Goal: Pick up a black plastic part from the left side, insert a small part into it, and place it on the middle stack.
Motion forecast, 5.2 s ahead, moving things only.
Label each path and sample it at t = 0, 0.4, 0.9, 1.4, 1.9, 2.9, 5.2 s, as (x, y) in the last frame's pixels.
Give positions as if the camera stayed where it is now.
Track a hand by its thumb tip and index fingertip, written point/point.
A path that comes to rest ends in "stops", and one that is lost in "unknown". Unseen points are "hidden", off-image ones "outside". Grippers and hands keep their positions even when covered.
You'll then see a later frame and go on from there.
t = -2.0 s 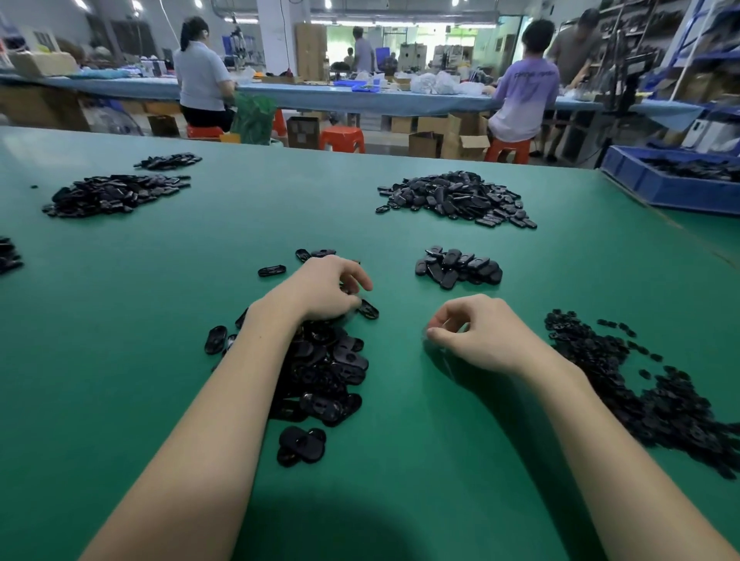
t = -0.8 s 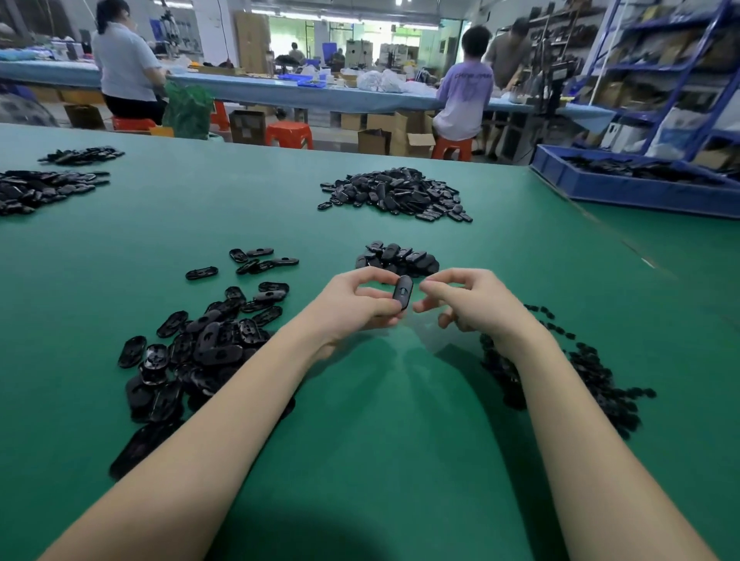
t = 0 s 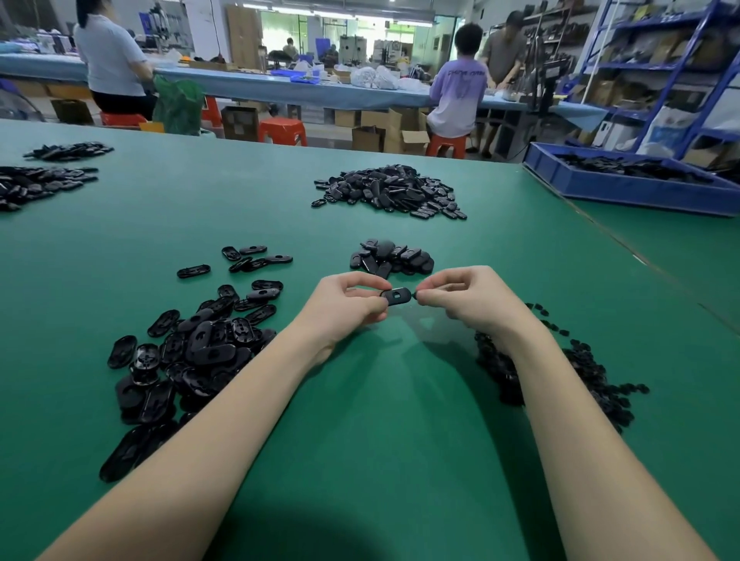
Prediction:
black oval plastic part: (397, 297) (397, 295) (397, 292) (394, 289) (391, 289) (372, 258) hidden
left hand: (381, 307)/(387, 295) (386, 302)/(392, 290) (387, 299)/(394, 288) (388, 295)/(396, 286) (390, 295)/(390, 287) (397, 260)/(387, 251) unknown
right hand: (417, 296)/(418, 297) (404, 293)/(409, 294) (404, 291)/(406, 291) (393, 288)/(400, 290) (396, 292)/(402, 292) (418, 265)/(415, 282) (225, 349)/(199, 323)

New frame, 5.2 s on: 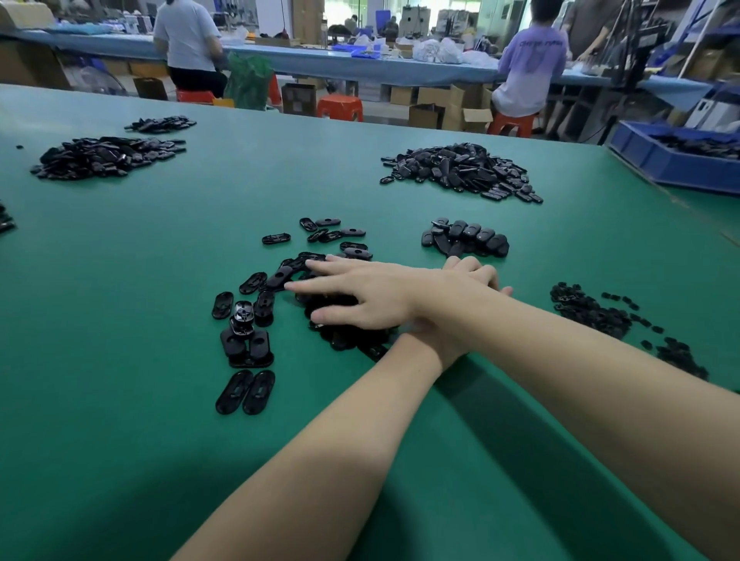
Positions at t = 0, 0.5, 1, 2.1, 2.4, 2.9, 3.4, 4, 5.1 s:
black oval plastic part: hidden (366, 279) (453, 212) (490, 274) (488, 276) (481, 259) (482, 251) (483, 253) (476, 270)
right hand: (314, 311)/(288, 286) (364, 284)/(365, 274) (467, 200)/(459, 200) (554, 320)/(556, 310) (560, 315)/(561, 303) (502, 262)/(500, 262) (486, 258)/(498, 252) (489, 253)/(499, 257) (487, 273)/(494, 272)

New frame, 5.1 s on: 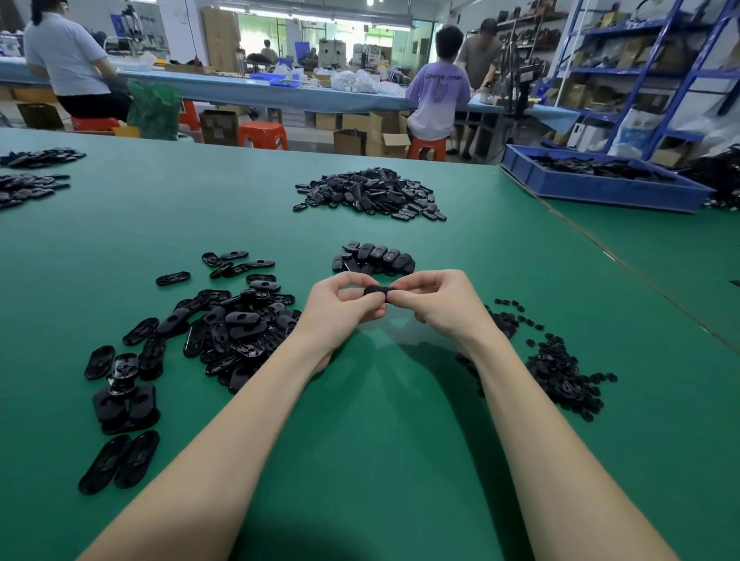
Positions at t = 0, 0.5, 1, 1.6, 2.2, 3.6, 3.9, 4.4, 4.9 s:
black oval plastic part: (377, 291) (379, 298) (373, 271) (373, 248) hidden hidden hidden hidden hidden
black oval plastic part: hidden hidden hidden hidden hidden (366, 294) (406, 308) (404, 308) (396, 303)
left hand: (383, 299)/(377, 289) (380, 307)/(376, 296) (376, 281)/(367, 271) (393, 246)/(378, 242) (365, 288)/(365, 289) (365, 295)/(357, 289) (399, 309)/(400, 305) (398, 312)/(401, 303) (391, 308)/(394, 296)
right hand: (387, 293)/(393, 292) (382, 301)/(391, 298) (402, 272)/(402, 282) (388, 286)/(387, 302) (377, 299)/(379, 309) (387, 300)/(388, 307) (472, 299)/(464, 297) (459, 298)/(453, 297) (457, 283)/(450, 285)

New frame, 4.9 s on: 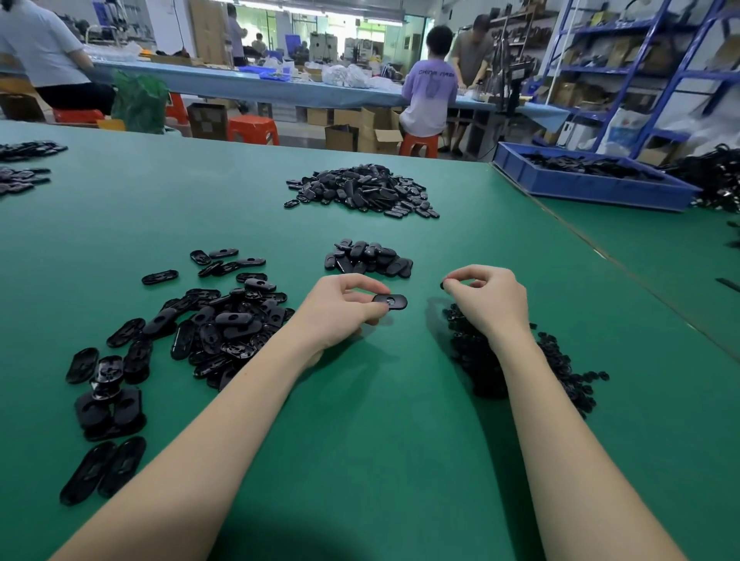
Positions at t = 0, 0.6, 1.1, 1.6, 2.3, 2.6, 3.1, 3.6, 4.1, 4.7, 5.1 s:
black oval plastic part: (391, 302) (389, 292) (386, 291) (387, 291) (388, 288) (388, 287) (383, 289) (379, 293) (384, 290) (396, 260) hidden
small black round insert: (443, 285) (403, 289) (401, 281) (394, 287) hidden hidden hidden hidden hidden hidden hidden
left hand: (386, 307)/(389, 296) (387, 297)/(390, 283) (384, 295)/(387, 282) (386, 296)/(389, 282) (392, 297)/(392, 283) (387, 293)/(385, 286) (383, 295)/(379, 286) (378, 298)/(376, 290) (375, 281)/(373, 274) (377, 289)/(376, 291) (339, 255)/(349, 273)
right hand: (452, 281)/(444, 284) (406, 288)/(403, 281) (405, 283)/(405, 280) (403, 287)/(396, 286) (392, 288)/(402, 285) (386, 286)/(395, 287) (389, 294)/(397, 298) (385, 298)/(396, 298) (391, 293)/(393, 283) (396, 251)/(405, 257) (367, 270)/(364, 277)

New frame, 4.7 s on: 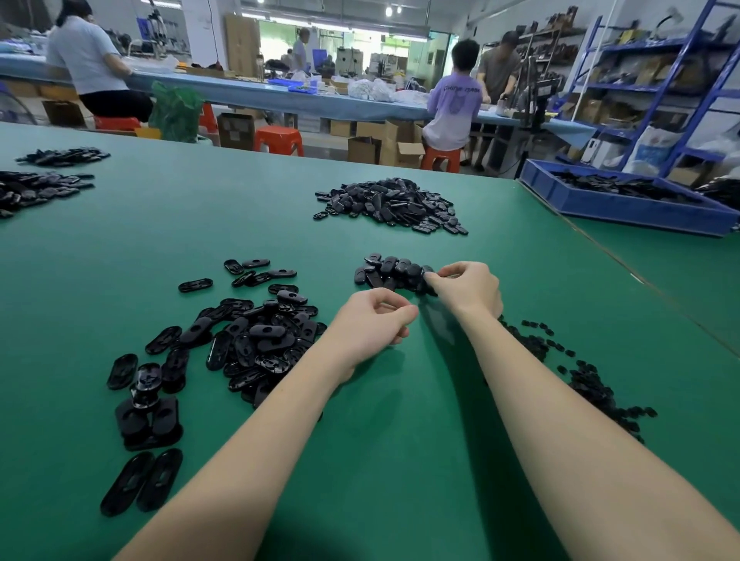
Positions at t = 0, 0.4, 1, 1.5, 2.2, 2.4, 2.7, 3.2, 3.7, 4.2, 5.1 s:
black oval plastic part: hidden hidden hidden (326, 318) (410, 320) (408, 318) (407, 315) (401, 302) (406, 309) (409, 306) (414, 300)
left hand: (411, 308)/(410, 310) (375, 273)/(384, 291) (293, 245)/(310, 270) (326, 264)/(334, 278) (400, 320)/(413, 315) (395, 326)/(414, 313) (395, 327)/(409, 311) (394, 324)/(405, 292) (406, 314)/(409, 292) (404, 318)/(412, 292) (412, 310)/(424, 288)
right hand: (428, 268)/(437, 275) (400, 288)/(396, 294) (323, 328)/(305, 320) (341, 321)/(343, 315) (454, 311)/(449, 316) (488, 327)/(482, 329) (474, 334)/(476, 335) (426, 312)/(428, 309) (420, 312)/(425, 309) (422, 309)/(423, 305) (416, 311)/(421, 302)

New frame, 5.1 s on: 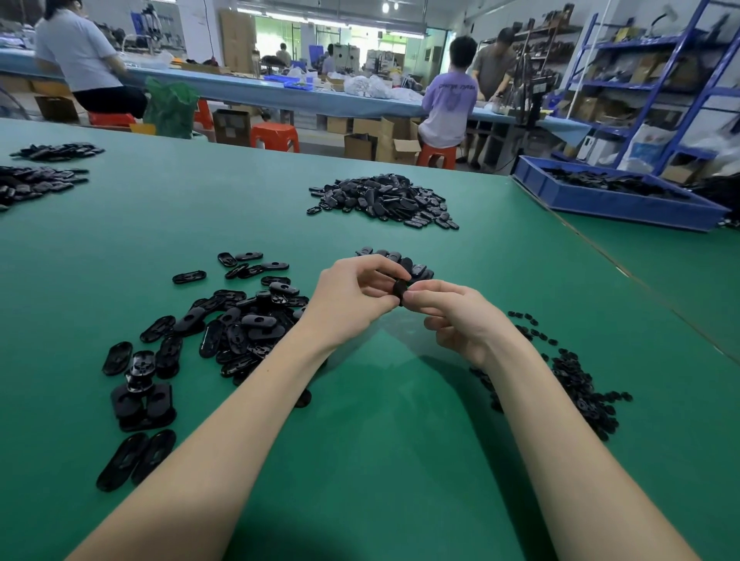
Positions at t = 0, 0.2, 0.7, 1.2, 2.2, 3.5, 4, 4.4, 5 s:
black oval plastic part: (401, 290) (402, 289) (400, 288) (397, 304) (391, 303) hidden hidden hidden hidden
black oval plastic part: hidden hidden hidden hidden hidden (313, 320) (315, 319) (319, 304) (413, 317)
left hand: (399, 299)/(410, 278) (401, 301)/(408, 276) (399, 301)/(399, 280) (398, 313)/(394, 301) (385, 311)/(387, 299) (300, 292)/(318, 299) (315, 313)/(304, 309) (318, 308)/(317, 295) (413, 320)/(408, 302)
right hand: (403, 301)/(408, 292) (404, 296)/(407, 293) (405, 295)/(407, 295) (405, 312)/(407, 309) (401, 300)/(404, 297) (371, 313)/(369, 316) (363, 323)/(361, 326) (362, 324)/(362, 325) (414, 303)/(410, 300)

